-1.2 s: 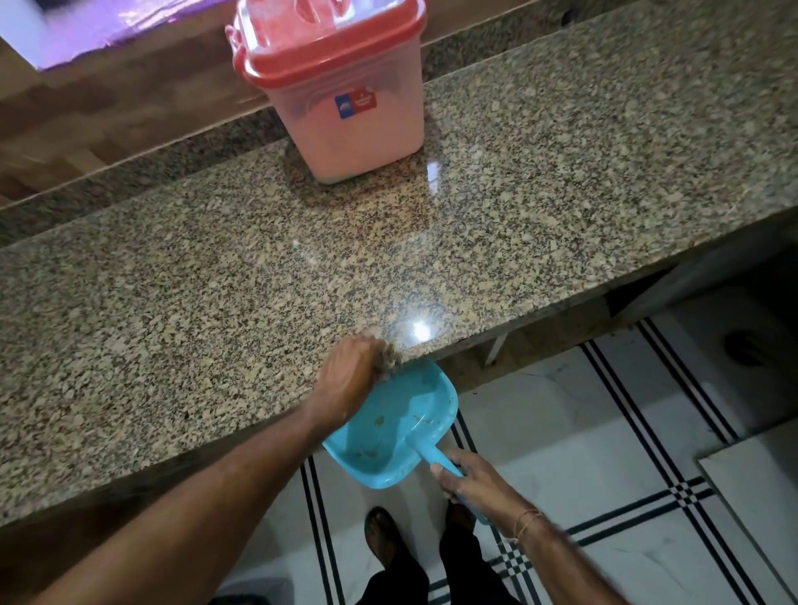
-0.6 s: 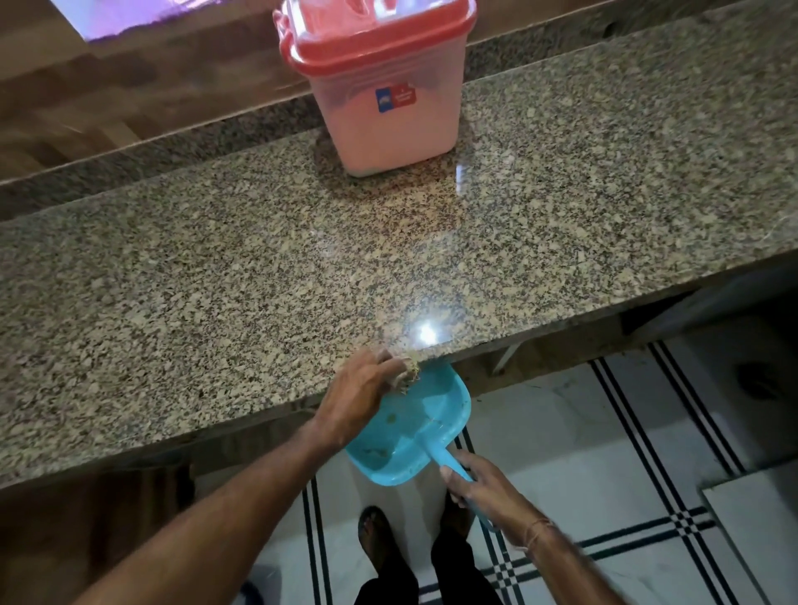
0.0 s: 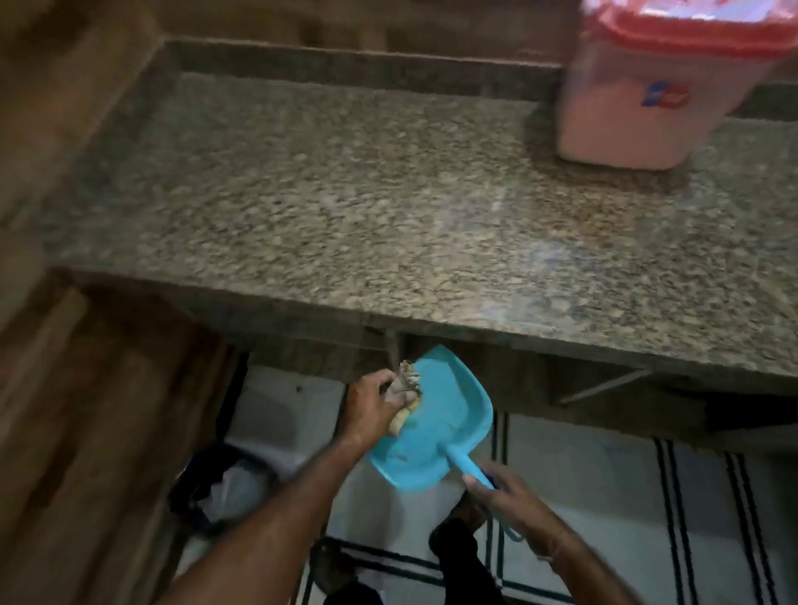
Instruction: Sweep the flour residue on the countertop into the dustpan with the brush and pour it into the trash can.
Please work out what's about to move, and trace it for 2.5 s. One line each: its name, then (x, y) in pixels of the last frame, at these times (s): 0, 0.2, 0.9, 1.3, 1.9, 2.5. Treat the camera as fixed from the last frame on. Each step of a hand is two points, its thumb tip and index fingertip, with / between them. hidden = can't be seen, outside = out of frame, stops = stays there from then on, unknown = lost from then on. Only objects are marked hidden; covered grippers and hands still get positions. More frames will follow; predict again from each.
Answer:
blue plastic dustpan: (434, 418) (372, 435) (267, 478) (267, 477) (272, 481) (272, 481)
frayed yellowish cloth: (404, 395) (285, 452) (157, 531) (180, 545) (180, 520) (45, 365)
left hand: (415, 400)/(406, 394) (288, 448)/(285, 444) (152, 529)/(157, 541) (175, 544)/(177, 546) (182, 520)/(177, 515) (30, 356)/(42, 359)
right hand: (464, 477)/(470, 488) (354, 513)/(366, 527) (212, 503)/(216, 507) (242, 509)/(238, 514) (179, 498)/(181, 519) (34, 355)/(70, 370)

